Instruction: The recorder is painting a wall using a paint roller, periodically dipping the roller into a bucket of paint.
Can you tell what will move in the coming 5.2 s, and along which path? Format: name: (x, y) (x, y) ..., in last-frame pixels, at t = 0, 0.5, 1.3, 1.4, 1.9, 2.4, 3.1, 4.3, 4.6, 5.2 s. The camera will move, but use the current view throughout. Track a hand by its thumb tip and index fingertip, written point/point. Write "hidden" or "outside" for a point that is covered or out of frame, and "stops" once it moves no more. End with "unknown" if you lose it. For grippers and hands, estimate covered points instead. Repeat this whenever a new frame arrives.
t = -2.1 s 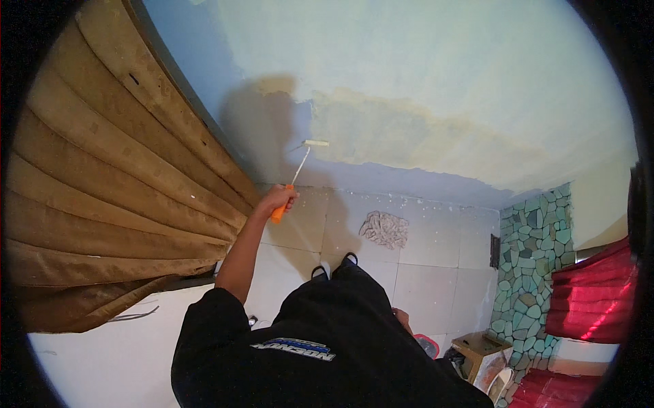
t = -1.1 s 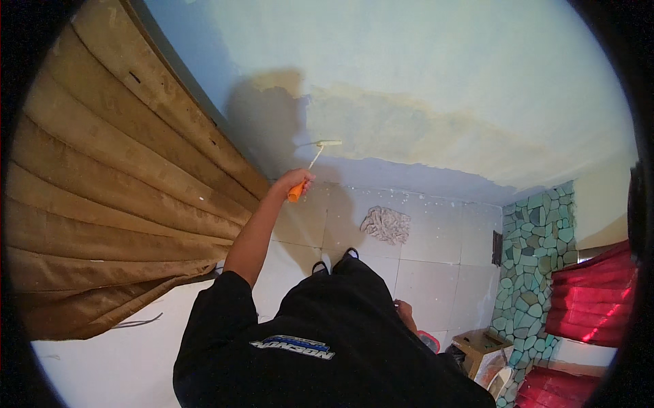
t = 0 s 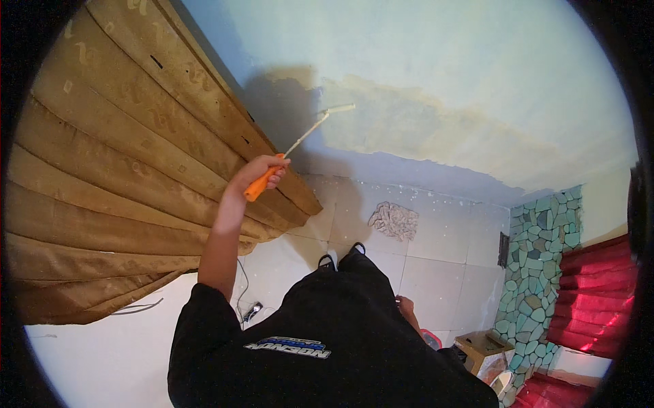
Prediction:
small paint roller with orange handle: (295, 145) (318, 153) (272, 145) (284, 147) (332, 154) (318, 140) (365, 150) (338, 159) (352, 159) (368, 170)
left hand: (286, 161)/(280, 167) (312, 167)/(305, 168) (262, 167)/(254, 175) (276, 167)/(268, 173) (327, 164)/(319, 165) (310, 157)/(302, 163) (354, 159)/(346, 164) (330, 179)/(322, 181) (349, 182)/(342, 186) (372, 194)/(369, 200)
right hand: (395, 297)/(392, 298) (393, 308)/(392, 307) (391, 291)/(387, 293) (391, 293)/(388, 295) (393, 303)/(391, 304) (389, 304)/(387, 304) (392, 308)/(393, 306) (413, 280)/(411, 281) (410, 280)/(408, 280) (403, 288)/(402, 290)

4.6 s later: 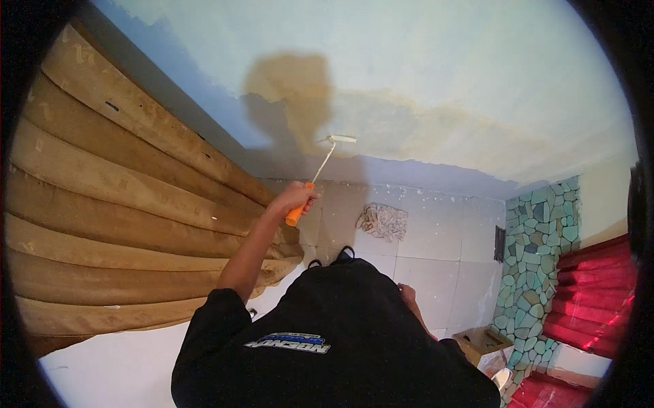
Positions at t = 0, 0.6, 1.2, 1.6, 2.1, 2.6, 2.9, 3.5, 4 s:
small paint roller with orange handle: (319, 171) (335, 183) (340, 186) (339, 187) (341, 184) (336, 186) (321, 189) (326, 184) (325, 185)
left hand: (317, 196)/(309, 200) (339, 209)/(337, 215) (345, 207)/(344, 212) (343, 213)/(340, 220) (346, 198)/(345, 204) (341, 202)/(340, 209) (325, 210)/(324, 217) (330, 197)/(328, 203) (327, 198)/(327, 204)
right hand: (395, 287)/(393, 287) (388, 295)/(387, 297) (392, 295)/(391, 296) (394, 288)/(392, 289) (398, 294)/(395, 295) (395, 311)/(392, 312) (387, 304)/(384, 305) (384, 320)/(384, 320) (397, 313)/(395, 313)

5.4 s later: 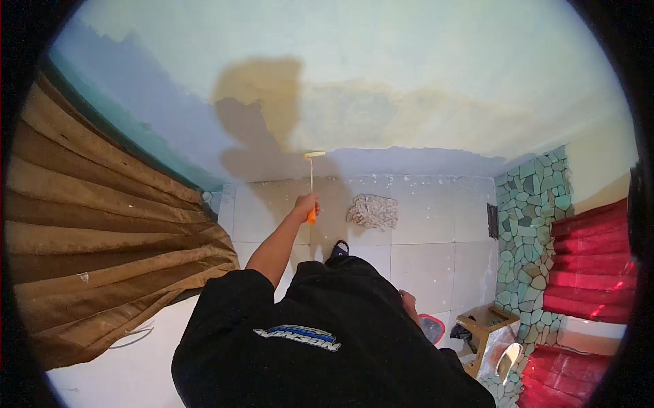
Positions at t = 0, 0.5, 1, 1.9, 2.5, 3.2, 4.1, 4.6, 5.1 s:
small paint roller with orange handle: (312, 182) (271, 258) (254, 277) (401, 304) (473, 358) (499, 379) (499, 371) (499, 368) (504, 375)
left hand: (317, 196)/(316, 201) (275, 271)/(269, 275) (260, 289)/(256, 293) (388, 316)/(386, 314) (456, 368)/(454, 367) (492, 383)/(490, 382) (498, 371)/(497, 372) (498, 368)/(495, 370) (502, 376)/(500, 378)
right hand: (398, 289)/(394, 291) (363, 315)/(365, 312) (358, 338)/(355, 337) (361, 385)/(359, 381) (383, 396)/(381, 392) (427, 401)/(426, 398) (437, 401)/(435, 399) unknown

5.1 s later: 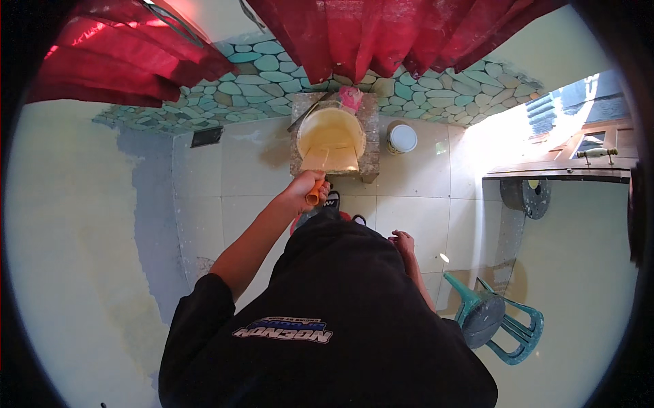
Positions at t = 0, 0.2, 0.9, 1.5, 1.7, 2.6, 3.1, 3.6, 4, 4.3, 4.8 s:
small paint roller with orange handle: (323, 167) (322, 164) (320, 169) (312, 171) (316, 165) (320, 159) (314, 162) (322, 166) (314, 173) (315, 174) (298, 180)
left hand: (323, 173)/(325, 182) (322, 168)/(323, 175) (319, 172)/(320, 178) (307, 177)/(308, 181) (314, 170)/(315, 175) (319, 158)/(321, 163) (313, 162)/(314, 169) (317, 167)/(319, 172) (311, 179)/(311, 183) (312, 181)/(313, 184) (291, 188)/(294, 194)
right hand: (394, 231)/(391, 232) (394, 231)/(391, 232) (393, 231)/(391, 233) (387, 240)/(390, 234) (387, 239)/(390, 235) (387, 241)/(390, 235) (391, 238)/(392, 236) (386, 239)/(388, 234) (390, 240)/(391, 237) stops

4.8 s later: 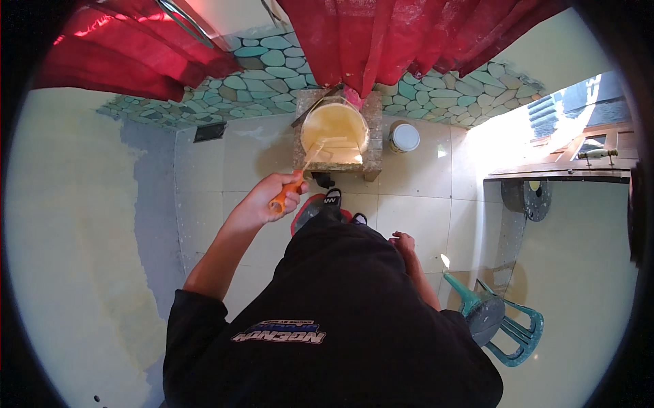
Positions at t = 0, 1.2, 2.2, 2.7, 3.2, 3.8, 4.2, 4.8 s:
small paint roller with orange handle: (306, 166) (320, 148) (321, 156) (317, 171) (319, 175) (299, 206) (241, 268) (198, 348)
left hand: (298, 174)/(301, 180) (319, 147)/(321, 155) (318, 160)/(318, 163) (302, 178)/(306, 185) (313, 193)/(314, 196) (302, 233)/(307, 243) (253, 292)/(262, 297) (215, 354)/(222, 354)
right hand: (390, 242)/(393, 236) (395, 231)/(393, 232) (398, 233)/(396, 234) (395, 234)/(394, 234) (399, 240)/(397, 242) (392, 248)/(390, 251) (361, 242)/(362, 243) (306, 262)/(309, 261)

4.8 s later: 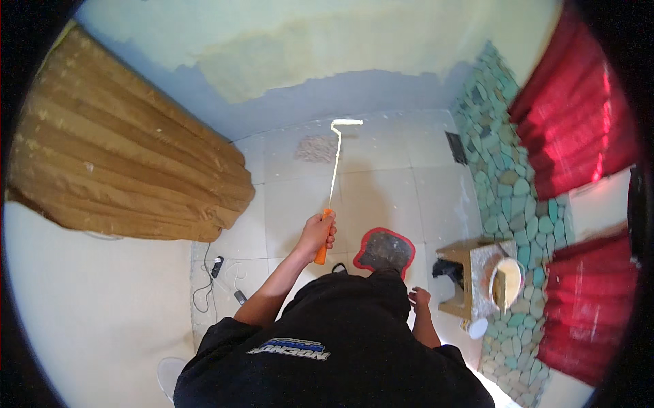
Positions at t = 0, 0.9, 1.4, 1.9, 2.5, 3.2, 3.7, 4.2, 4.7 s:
small paint roller with orange handle: (333, 187) (225, 118) (201, 95) (178, 91) (176, 99) (178, 99) (187, 103) (174, 96) (177, 98)
left hand: (332, 215)/(331, 224) (231, 138)/(236, 146) (205, 112)/(209, 118) (180, 105)/(183, 111) (175, 116)/(177, 121) (176, 118)/(178, 123) (184, 120)/(186, 126) (172, 112)/(174, 118) (176, 114)/(177, 120)
right hand: (413, 288)/(412, 289) (348, 179)/(348, 184) (343, 170)/(343, 172) (301, 160)/(301, 164) (280, 173)/(281, 178) (265, 174)/(267, 177) unknown

